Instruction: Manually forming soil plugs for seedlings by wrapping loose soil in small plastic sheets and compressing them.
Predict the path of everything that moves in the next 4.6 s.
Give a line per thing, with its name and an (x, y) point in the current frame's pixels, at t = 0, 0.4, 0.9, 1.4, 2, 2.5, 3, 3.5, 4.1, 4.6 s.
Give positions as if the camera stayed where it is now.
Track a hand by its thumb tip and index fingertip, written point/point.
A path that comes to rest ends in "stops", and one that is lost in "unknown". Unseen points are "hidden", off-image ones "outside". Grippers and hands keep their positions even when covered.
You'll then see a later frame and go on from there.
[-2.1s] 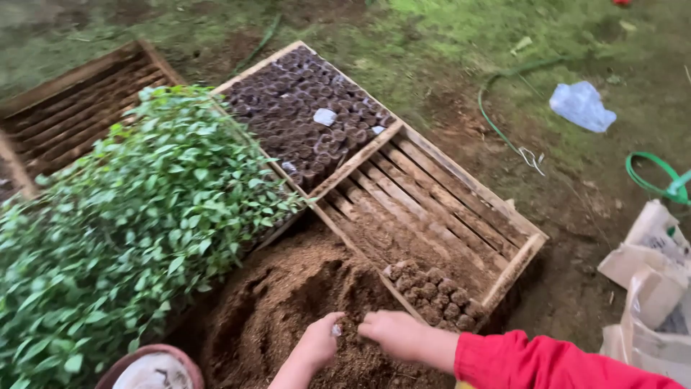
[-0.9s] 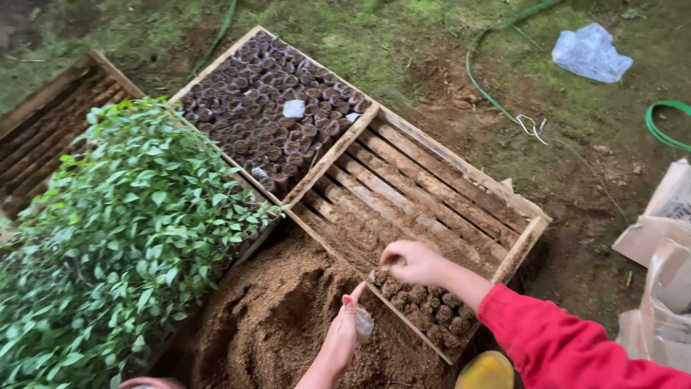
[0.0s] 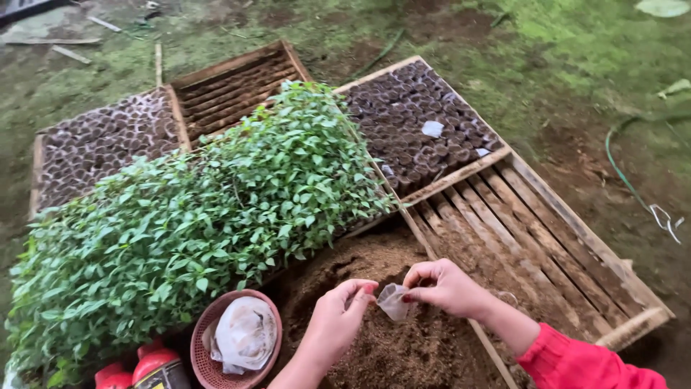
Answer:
small clear plastic soil sleeve: (393, 301) (373, 289) (365, 275) (364, 265) (369, 283) (369, 283) (374, 283) (372, 285) (374, 283) (382, 285)
left hand: (367, 294)/(374, 289) (357, 284)/(361, 270) (348, 270)/(348, 267) (359, 270)/(364, 272) (359, 290)/(366, 287) (368, 289)/(373, 280) (364, 291)/(377, 279) (372, 295)/(379, 280) (377, 289)/(385, 275) (375, 299)/(388, 266)
right hand: (406, 297)/(402, 296) (391, 283)/(380, 281) (388, 270)/(390, 254) (389, 281)/(386, 292) (400, 239)/(398, 261) (415, 249)/(409, 251) (385, 283)/(385, 279) (411, 249)/(409, 272) (385, 279)/(389, 276) (386, 286)/(387, 275)

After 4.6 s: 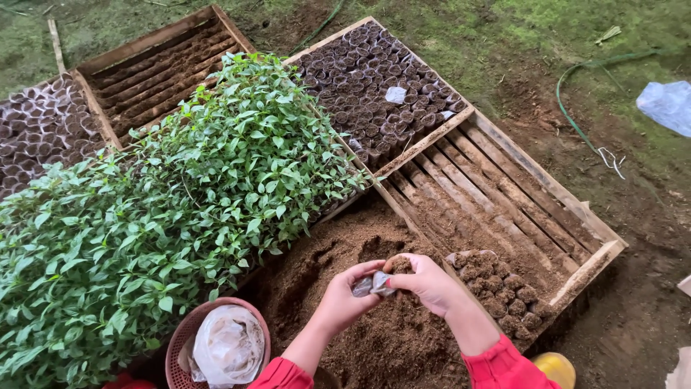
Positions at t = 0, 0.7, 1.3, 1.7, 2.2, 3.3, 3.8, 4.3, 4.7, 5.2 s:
left hand: (378, 300)/(383, 262) (389, 295)/(385, 276) (388, 297)/(390, 279) (384, 289)/(386, 275) (391, 300)/(389, 281) (379, 295)/(384, 277) (380, 294)/(381, 276) (375, 299)/(383, 274) (383, 296)/(386, 278) (389, 295)/(384, 272)
right hand: (386, 284)/(384, 271) (400, 250)/(399, 252) (399, 245)/(401, 252) (391, 263)/(389, 256) (401, 237)/(400, 257) (387, 319)/(377, 310) (383, 280)/(385, 270) (392, 253)/(395, 254) (403, 235)/(408, 256) (386, 280)/(388, 267)

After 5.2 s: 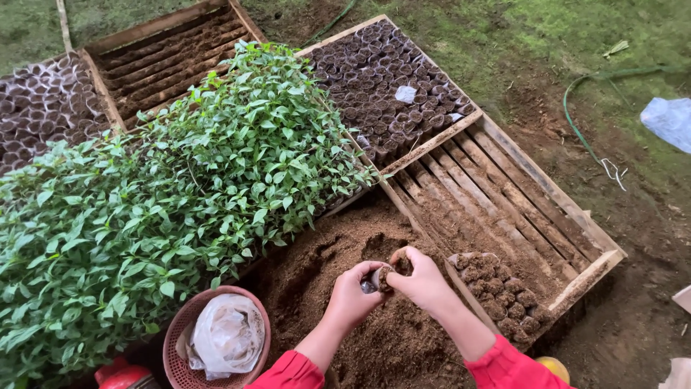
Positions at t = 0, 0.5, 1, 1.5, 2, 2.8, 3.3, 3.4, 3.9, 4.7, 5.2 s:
small clear plastic soil sleeve: (381, 279) (378, 279) (388, 282) (408, 280) (405, 280) (392, 286) (401, 289) (415, 281) (439, 255) (442, 255) (447, 255)
small clear plastic soil sleeve: hidden hidden hidden hidden hidden hidden (386, 293) (388, 294) (397, 293) (396, 288) (398, 279)
left hand: (392, 293)/(388, 270) (379, 292)/(381, 265) (381, 297)/(387, 263) (415, 294)/(413, 273) (412, 295)/(410, 274) (399, 302)/(390, 267) (400, 305)/(396, 263) (394, 303)/(394, 267) (399, 276)/(404, 274) (391, 268)/(398, 257) (390, 257)/(395, 244)
right hand: (389, 278)/(391, 265) (408, 286)/(376, 260) (410, 297)/(383, 269) (432, 265)/(422, 252) (405, 296)/(394, 294) (430, 292)/(383, 258) (419, 299)/(406, 288) (430, 286)/(415, 282) (448, 254)/(432, 251) (462, 263)/(440, 241) (424, 260)/(423, 261)

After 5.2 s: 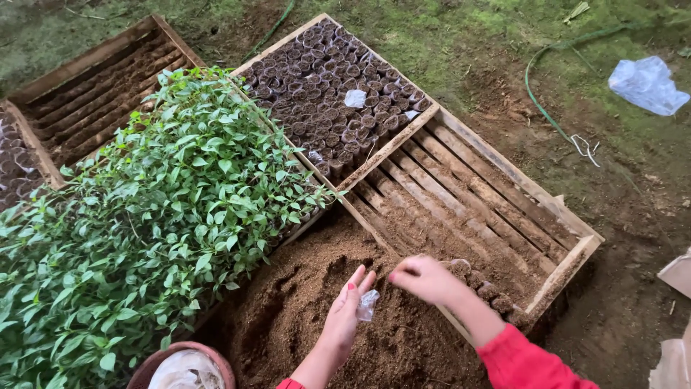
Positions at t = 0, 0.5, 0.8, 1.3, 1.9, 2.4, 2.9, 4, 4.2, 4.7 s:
small clear plastic soil sleeve: (367, 305) (346, 306) (339, 315) (330, 320) (328, 308) (333, 308) (337, 312) (341, 319) stops
left hand: (354, 283)/(360, 264) (323, 295)/(312, 275) (326, 332)/(319, 315) (323, 331)/(316, 304) (319, 326)/(315, 297) (325, 326)/(315, 295) (326, 324)/(337, 315) (324, 329)/(331, 324) (334, 327)/(338, 323) (331, 330)/(336, 323)
right hand: (392, 278)/(393, 278) (366, 314)/(365, 310) (353, 331)/(351, 331) (341, 345)/(337, 336) (341, 323)/(336, 316) (341, 325)/(338, 321) (355, 291)/(353, 295) (352, 259)/(349, 275) (350, 261)/(353, 288) (349, 264)/(347, 290)

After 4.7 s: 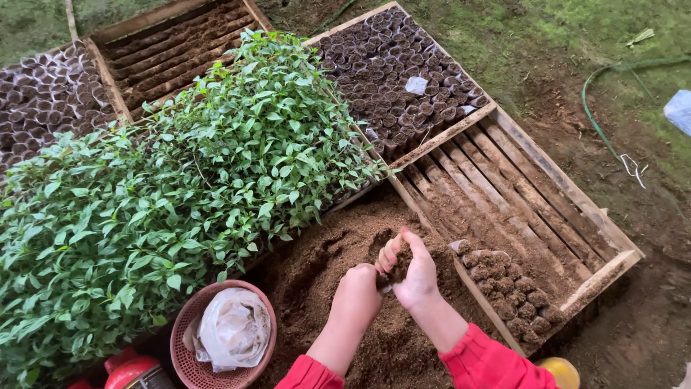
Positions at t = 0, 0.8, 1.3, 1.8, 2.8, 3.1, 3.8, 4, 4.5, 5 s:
small clear plastic soil sleeve: (384, 285) (378, 283) (375, 279) (381, 272) (373, 270) (375, 271) (388, 278) (386, 277) (387, 277) (394, 278)
left hand: (373, 290)/(378, 285) (376, 290)/(383, 288) (375, 287)/(383, 275) (372, 287)/(377, 249) (381, 282)/(378, 257) (376, 281)/(381, 260) (390, 290)/(396, 272) (390, 289)/(393, 267) (389, 295)/(393, 267) (395, 291)/(396, 265)
right hand: (404, 231)/(401, 252) (396, 245)/(388, 260) (383, 279)/(381, 265) (396, 273)/(391, 260) (386, 285)/(386, 285) (381, 270)/(386, 261) (405, 227)/(402, 236) (399, 261)/(404, 258) (397, 258)/(403, 259) (416, 231)/(408, 242)

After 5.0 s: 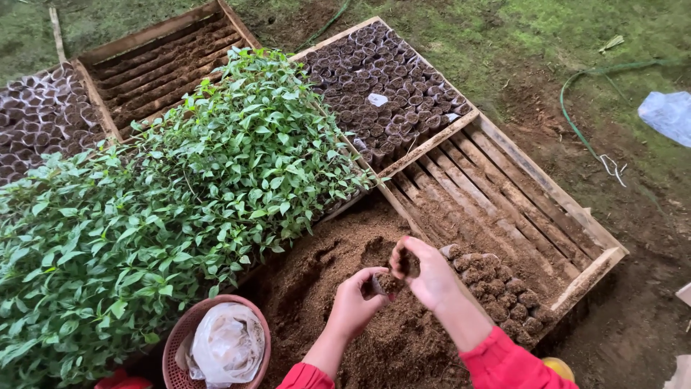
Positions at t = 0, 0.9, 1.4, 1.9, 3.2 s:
right hand: (405, 238)/(398, 248) (405, 242)/(396, 249) (388, 279)/(390, 273) (398, 264)/(382, 256) (406, 303)/(383, 268)

